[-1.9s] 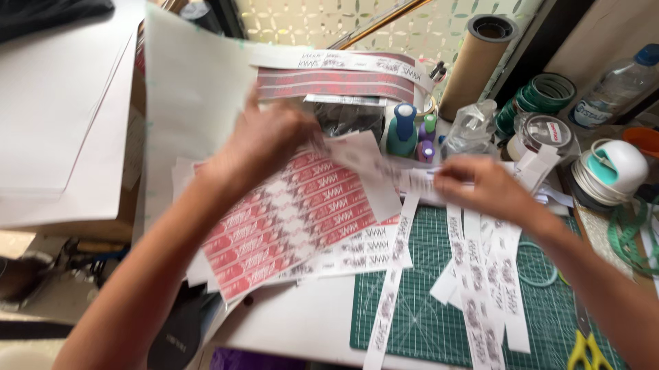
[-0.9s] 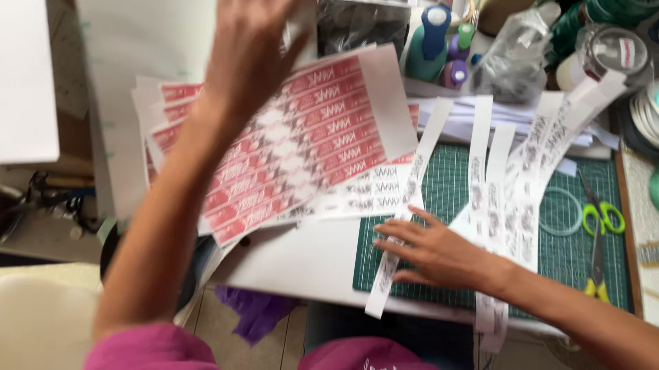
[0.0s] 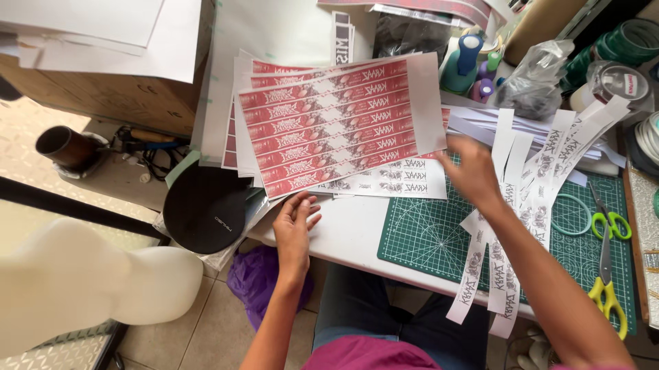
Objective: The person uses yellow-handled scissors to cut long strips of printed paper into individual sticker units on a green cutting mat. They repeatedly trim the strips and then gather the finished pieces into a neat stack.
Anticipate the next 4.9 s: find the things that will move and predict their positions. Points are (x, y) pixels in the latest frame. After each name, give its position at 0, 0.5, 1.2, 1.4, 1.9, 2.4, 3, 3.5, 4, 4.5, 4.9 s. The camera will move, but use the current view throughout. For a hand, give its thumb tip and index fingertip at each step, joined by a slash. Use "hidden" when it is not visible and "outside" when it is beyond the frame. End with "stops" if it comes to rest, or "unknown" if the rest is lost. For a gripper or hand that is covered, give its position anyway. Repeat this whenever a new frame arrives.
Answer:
bundle of white printed paper strips: (484, 216) (484, 216) (484, 216) (484, 216) (480, 214) (479, 210) (473, 210) (472, 210) (467, 222) (455, 226) (448, 242)
left hand: (307, 194)/(311, 184) (317, 189)/(316, 179) (425, 244)/(424, 226) (463, 307)/(461, 261) (433, 309)/(449, 289) (449, 288)/(469, 272) (445, 280)/(458, 264) (443, 280)/(457, 264) (439, 302)/(459, 284) (424, 302)/(428, 286) (427, 293)/(440, 290)
right hand: (425, 147)/(434, 133) (407, 87)/(422, 58) (550, 282)/(558, 272) (520, 323)/(537, 321) (480, 322)/(488, 308) (473, 323)/(475, 303) (462, 303)/(469, 292) (461, 314)/(472, 289) (460, 310)/(455, 295) (447, 314)/(443, 300) (444, 332)/(443, 309)

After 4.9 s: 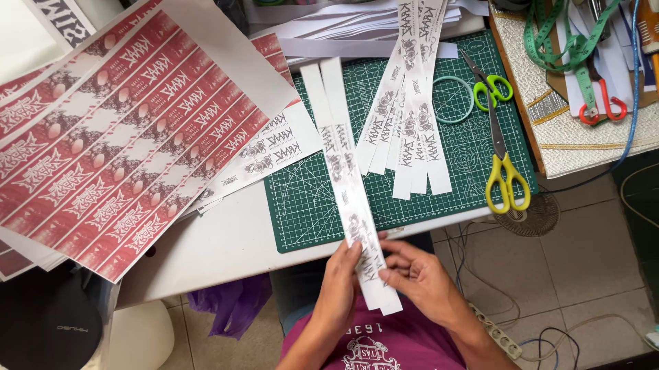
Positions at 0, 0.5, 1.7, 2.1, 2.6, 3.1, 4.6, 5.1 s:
bundle of white printed paper strips: (348, 190) (350, 195) (354, 195) (355, 194) (361, 200) (356, 205) (347, 197) (345, 205)
small bunch of white printed strips: (420, 98) (417, 92) (443, 118) (447, 123) (379, 216) hidden hidden hidden
white printed paper strip: hidden hidden hidden (433, 120) (433, 120) (434, 117) (422, 127) (335, 205)
left hand: (355, 244)/(368, 230) (365, 237)/(382, 225) (368, 232)/(393, 223) (370, 233)/(394, 224) (368, 232)/(396, 233) (366, 232)/(389, 224) (369, 241)/(384, 229) (365, 237)/(383, 230)
right hand: (385, 268)/(378, 245) (415, 133)/(445, 110) (442, 151)/(441, 143) (455, 153)/(453, 140) (385, 239)/(392, 197) (424, 239)/(421, 194) (417, 232)/(409, 219) (394, 302)/(385, 285)

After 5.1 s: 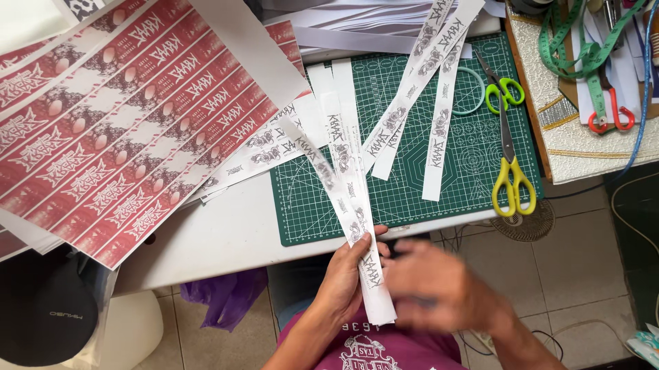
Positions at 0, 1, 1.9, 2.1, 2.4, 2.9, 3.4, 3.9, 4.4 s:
bundle of white printed paper strips: (350, 200) (345, 206) (337, 191) (344, 191) (344, 192) (345, 189) (349, 189) (347, 193) (355, 212)
white printed paper strip: (412, 74) (417, 104) hidden hidden hidden hidden hidden hidden hidden
white printed paper strip: (406, 101) (406, 101) (420, 89) (414, 124) (407, 135) hidden hidden hidden hidden
white printed paper strip: (446, 92) (446, 92) (446, 92) (446, 92) (446, 92) (446, 94) (416, 125) hidden hidden
left hand: (368, 234)/(385, 228) (358, 237)/(373, 228) (346, 242)/(366, 230) (351, 241)/(374, 232) (351, 237)/(377, 232) (352, 242)/(378, 234) (360, 237)/(383, 231) (370, 235)/(387, 233) (371, 223)/(383, 217)
right hand: (396, 300)/(388, 282) (398, 245)/(385, 220) (383, 247)/(381, 202) (398, 245)/(387, 223) (407, 242)/(400, 232) (413, 240)/(422, 187) (423, 237)/(417, 223) (410, 289)/(409, 269) (407, 285)/(401, 286)

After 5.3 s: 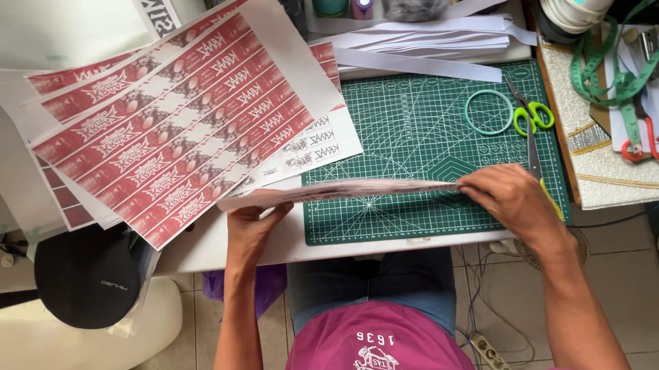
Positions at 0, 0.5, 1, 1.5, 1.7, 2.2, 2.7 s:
bundle of white printed paper strips: (350, 188) (365, 205) (371, 202) (377, 193) (382, 192) (373, 208) (346, 205)
left hand: (290, 206)/(284, 194) (257, 226)/(252, 213) (296, 225)/(280, 190) (306, 221)/(299, 203) (305, 218)/(304, 201) (284, 220)/(278, 214) (399, 223)/(399, 188)
right hand: (465, 193)/(463, 183) (484, 199)/(481, 190) (481, 201)/(479, 191) (462, 205)/(462, 186) (465, 202)/(466, 184) (465, 208)/(467, 196) (441, 220)/(440, 206)

